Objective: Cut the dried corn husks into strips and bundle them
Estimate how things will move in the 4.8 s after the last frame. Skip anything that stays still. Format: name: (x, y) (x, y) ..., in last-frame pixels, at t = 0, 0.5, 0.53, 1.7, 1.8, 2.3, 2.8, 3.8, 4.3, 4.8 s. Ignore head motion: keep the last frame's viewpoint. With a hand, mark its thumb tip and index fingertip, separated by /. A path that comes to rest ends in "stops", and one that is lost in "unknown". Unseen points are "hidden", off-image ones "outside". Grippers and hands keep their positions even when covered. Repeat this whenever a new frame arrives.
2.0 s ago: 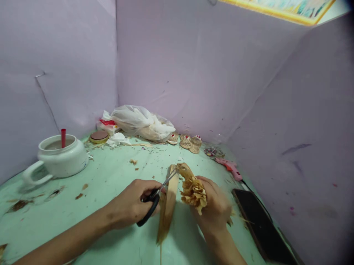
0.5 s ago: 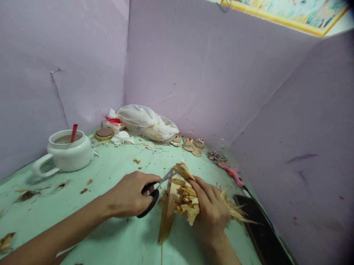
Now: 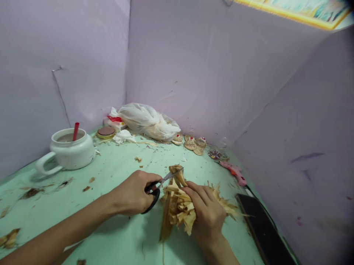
black-handled scissors: (158, 185) (158, 186) (158, 186) (163, 186) (164, 188) (160, 188) (160, 189) (157, 185) (156, 180) (173, 182)
bundle of dried corn husks: (194, 205) (194, 207) (193, 207) (199, 200) (194, 201) (202, 203) (196, 207) (202, 203) (201, 204) (257, 199)
left hand: (157, 194)/(159, 197) (155, 194)/(161, 190) (154, 194)/(160, 191) (152, 197)/(162, 196) (155, 199)/(163, 199) (157, 197)/(163, 196) (159, 198)/(165, 196) (157, 198)/(165, 188) (156, 191)/(161, 179) (171, 195)/(170, 185)
right hand: (188, 197)/(183, 189) (187, 200)/(183, 195) (186, 201)/(182, 196) (186, 203)/(194, 199) (187, 202)/(191, 196) (185, 200)/(188, 205) (180, 206)/(185, 213) (185, 203)/(186, 205) (186, 204)/(185, 206) (232, 190)/(237, 181)

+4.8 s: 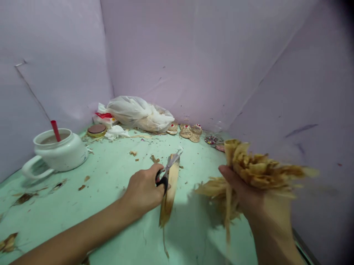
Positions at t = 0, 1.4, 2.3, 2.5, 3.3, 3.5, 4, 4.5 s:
black-handled scissors: (167, 171) (159, 162) (158, 161) (157, 154) (136, 137) (138, 141) (159, 164) (162, 166)
bundle of dried corn husks: (249, 177) (181, 209) (180, 204) (179, 205) (181, 205) (184, 207) (187, 212) (184, 212)
single dark-tipped corn husk: (169, 193) hidden hidden hidden (132, 154) (139, 159) (131, 165) (131, 165)
left hand: (166, 183)/(165, 175) (166, 171)/(162, 158) (165, 167)/(160, 157) (160, 166)/(158, 154) (137, 147)/(137, 139) (140, 148)/(138, 141) (172, 172)/(162, 161) (175, 174)/(165, 161)
right hand: (224, 172)/(229, 162) (180, 182)/(178, 176) (181, 178)/(176, 171) (182, 176)/(180, 171) (186, 175)/(186, 173) (184, 176)/(185, 174) (182, 183)/(172, 177) (172, 192)/(168, 173)

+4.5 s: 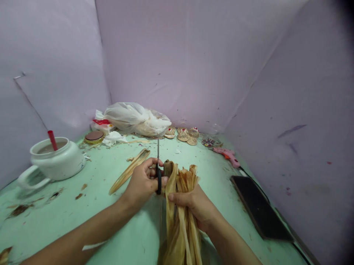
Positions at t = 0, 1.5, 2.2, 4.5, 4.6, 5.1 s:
black-handled scissors: (159, 171) (164, 184) (166, 185) (164, 180) (163, 173) (137, 156)
bundle of dried corn husks: (181, 217) (199, 210) (207, 214) (212, 221) (212, 221) (209, 212)
left hand: (172, 179)/(161, 166) (162, 193)/(161, 192) (166, 193)/(172, 191) (159, 188)/(167, 183) (160, 182)/(165, 174) (133, 162)/(134, 158)
right hand: (169, 197)/(165, 178) (188, 185)/(184, 167) (193, 180)/(187, 168) (190, 185)/(194, 188) (191, 181)/(194, 185) (203, 179)/(200, 174)

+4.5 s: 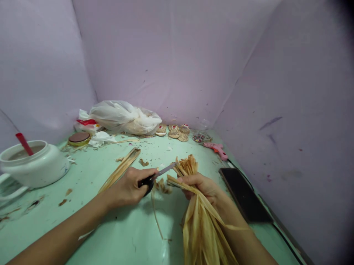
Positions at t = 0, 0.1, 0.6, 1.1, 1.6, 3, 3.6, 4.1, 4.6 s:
black-handled scissors: (154, 177) (152, 171) (126, 156) (125, 153) (159, 178) outside (173, 164) (120, 148) (144, 170)
bundle of dried corn husks: (199, 213) (199, 213) (196, 205) (184, 208) (169, 208) hidden (275, 169) (191, 213) (173, 204)
single dark-tipped corn husk: (120, 170) (120, 170) (118, 170) (130, 166) (158, 204) hidden hidden hidden hidden
brown corn husk trimmings: (163, 188) (163, 188) (163, 188) (163, 188) (163, 188) (163, 188) (151, 172) (67, 185) (80, 181)
left hand: (148, 186)/(157, 180) (149, 180)/(155, 172) (121, 162)/(123, 158) (132, 160)/(132, 151) (162, 192)/(163, 180) outside/(226, 264) (173, 174)/(173, 162) (120, 156)/(116, 148) (157, 175)/(148, 166)
right hand: (178, 181)/(182, 183) (180, 177)/(182, 180) (189, 173)/(187, 169) (176, 181)/(175, 174) (163, 181)/(162, 172) unknown

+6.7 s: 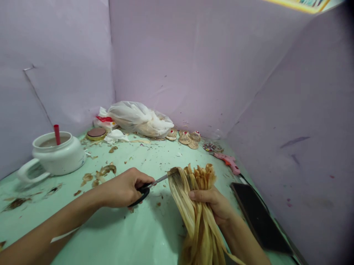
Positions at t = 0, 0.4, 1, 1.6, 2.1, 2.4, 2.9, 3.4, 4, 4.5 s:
black-handled scissors: (149, 187) (148, 189) (151, 192) (153, 188) (136, 170) (136, 171) (142, 183) (151, 190) (153, 193) (155, 191)
bundle of dried corn husks: (201, 215) (202, 215) (202, 216) (202, 218) (227, 217) (219, 210) (200, 205) (199, 217) (198, 222) hidden
single dark-tipped corn husk: (185, 205) (187, 205) (191, 205) (186, 204) (178, 179) (177, 188) (185, 205) (200, 214) (204, 225) hidden
left hand: (140, 199)/(151, 197) (147, 200)/(157, 193) (150, 200)/(159, 196) (155, 200)/(161, 192) (135, 181)/(145, 170) (132, 185)/(145, 175) (135, 194)/(150, 184) (146, 204)/(157, 192) (155, 203)/(161, 198) (156, 203)/(163, 197)

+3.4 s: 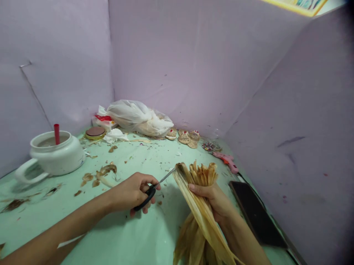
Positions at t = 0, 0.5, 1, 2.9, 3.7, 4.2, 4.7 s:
black-handled scissors: (153, 189) (155, 193) (157, 191) (153, 185) (173, 182) (169, 204) (153, 190)
bundle of dried corn husks: (201, 215) (201, 220) hidden (203, 220) (193, 220) (193, 222) (203, 221)
single dark-tipped corn husk: (202, 212) (206, 223) hidden (217, 214) (201, 213) (195, 222) (210, 209)
left hand: (149, 203)/(159, 191) (158, 202)/(163, 197) (158, 203)/(165, 196) (153, 195)/(160, 189) (150, 178)/(152, 173) (166, 198)/(166, 203) (163, 192)/(163, 192)
right hand: (189, 186)/(186, 174) (186, 198)/(177, 179) unknown

